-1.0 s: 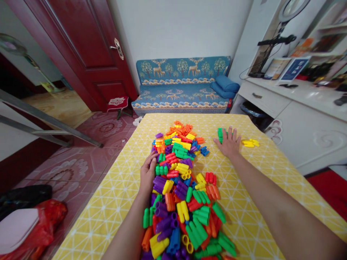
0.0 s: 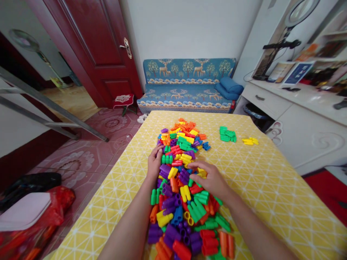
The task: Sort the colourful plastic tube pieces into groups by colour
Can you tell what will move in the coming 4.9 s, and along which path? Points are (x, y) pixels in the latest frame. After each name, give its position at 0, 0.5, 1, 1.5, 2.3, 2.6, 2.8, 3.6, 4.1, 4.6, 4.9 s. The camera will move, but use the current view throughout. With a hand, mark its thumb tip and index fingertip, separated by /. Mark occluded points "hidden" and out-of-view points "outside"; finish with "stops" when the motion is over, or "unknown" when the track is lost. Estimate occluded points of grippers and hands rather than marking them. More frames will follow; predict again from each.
purple tube piece: hidden hidden (198, 160) (196, 162) (232, 159) (229, 155) (228, 155) (225, 150) stops
purple tube piece: hidden hidden (202, 162) (201, 166) (236, 160) (234, 157) (236, 154) hidden hidden hidden hidden
right hand: (190, 176)/(188, 167) (197, 166)/(192, 163) (194, 161)/(194, 156) (194, 167)/(193, 158) (231, 160)/(233, 152) (229, 156)/(228, 149) (235, 154)/(232, 148) (227, 153)/(223, 146) (226, 153)/(227, 144) (224, 154)/(225, 146) (223, 154)/(226, 144)

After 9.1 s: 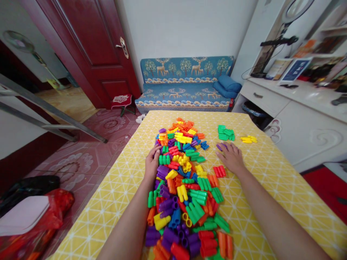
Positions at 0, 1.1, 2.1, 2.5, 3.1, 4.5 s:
green tube piece: (195, 157) (195, 157) (195, 157) (195, 157) (195, 157) (204, 157)
green tube piece: (201, 160) (201, 160) (201, 160) (201, 160) (201, 160) (202, 148)
right hand: (218, 152)/(218, 144) (226, 149)/(224, 148) (225, 150)/(224, 147) (225, 150)/(224, 147) (225, 151)/(224, 148) (205, 152)/(204, 145)

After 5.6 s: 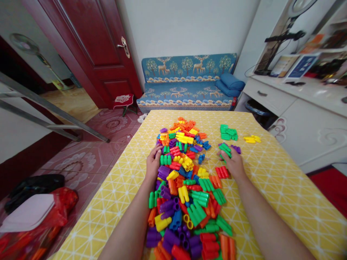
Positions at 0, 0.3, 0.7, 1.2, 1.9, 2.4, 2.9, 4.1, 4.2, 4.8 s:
green tube piece: (227, 151) (224, 152) (223, 155) (224, 153) (221, 156) stops
green tube piece: (223, 147) (219, 149) (216, 152) (219, 148) (212, 150) (212, 153) stops
right hand: (221, 151)/(221, 147) (219, 152)/(218, 149) (216, 153)/(215, 156) (220, 151)/(217, 149) (216, 156)/(215, 146) (215, 156)/(213, 151) (216, 153)/(216, 147) (214, 155)/(213, 148) (214, 155)/(217, 145) (216, 154)/(216, 151)

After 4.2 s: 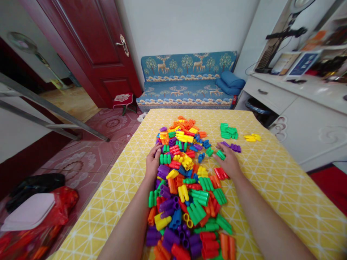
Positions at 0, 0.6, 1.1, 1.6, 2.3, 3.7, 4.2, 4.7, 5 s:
green tube piece: (221, 155) (222, 154) (241, 128) (229, 127) stops
purple tube piece: hidden hidden hidden hidden hidden hidden (206, 150) (230, 149) (230, 148)
blue tube piece: hidden hidden hidden hidden hidden hidden (203, 151) (225, 154) (227, 153)
left hand: (161, 149)/(163, 146) (160, 149)/(163, 146) (160, 149)/(163, 146) (160, 149)/(163, 146) (160, 149)/(163, 146) (172, 155)/(173, 148) (170, 153)/(172, 148) stops
right hand: (214, 154)/(217, 144) (216, 153)/(216, 150) (239, 130)/(239, 126) (223, 132)/(226, 125) (202, 153)/(200, 148) (193, 153)/(189, 146) (203, 150)/(201, 146) (227, 147)/(227, 146) (230, 146)/(231, 144)

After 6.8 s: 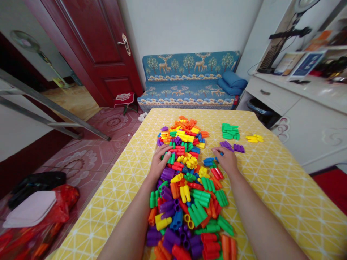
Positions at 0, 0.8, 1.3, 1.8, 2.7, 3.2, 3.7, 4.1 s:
blue tube piece: (221, 153) (221, 153) (221, 153) (221, 153) (221, 153) (220, 153) (216, 154) (212, 157)
right hand: (214, 149)/(213, 150) (214, 149)/(212, 150) (214, 150)/(213, 150) (214, 149)/(212, 150) (214, 149)/(212, 150) (213, 149)/(212, 150) (207, 151)/(204, 147) (203, 155)/(199, 154)

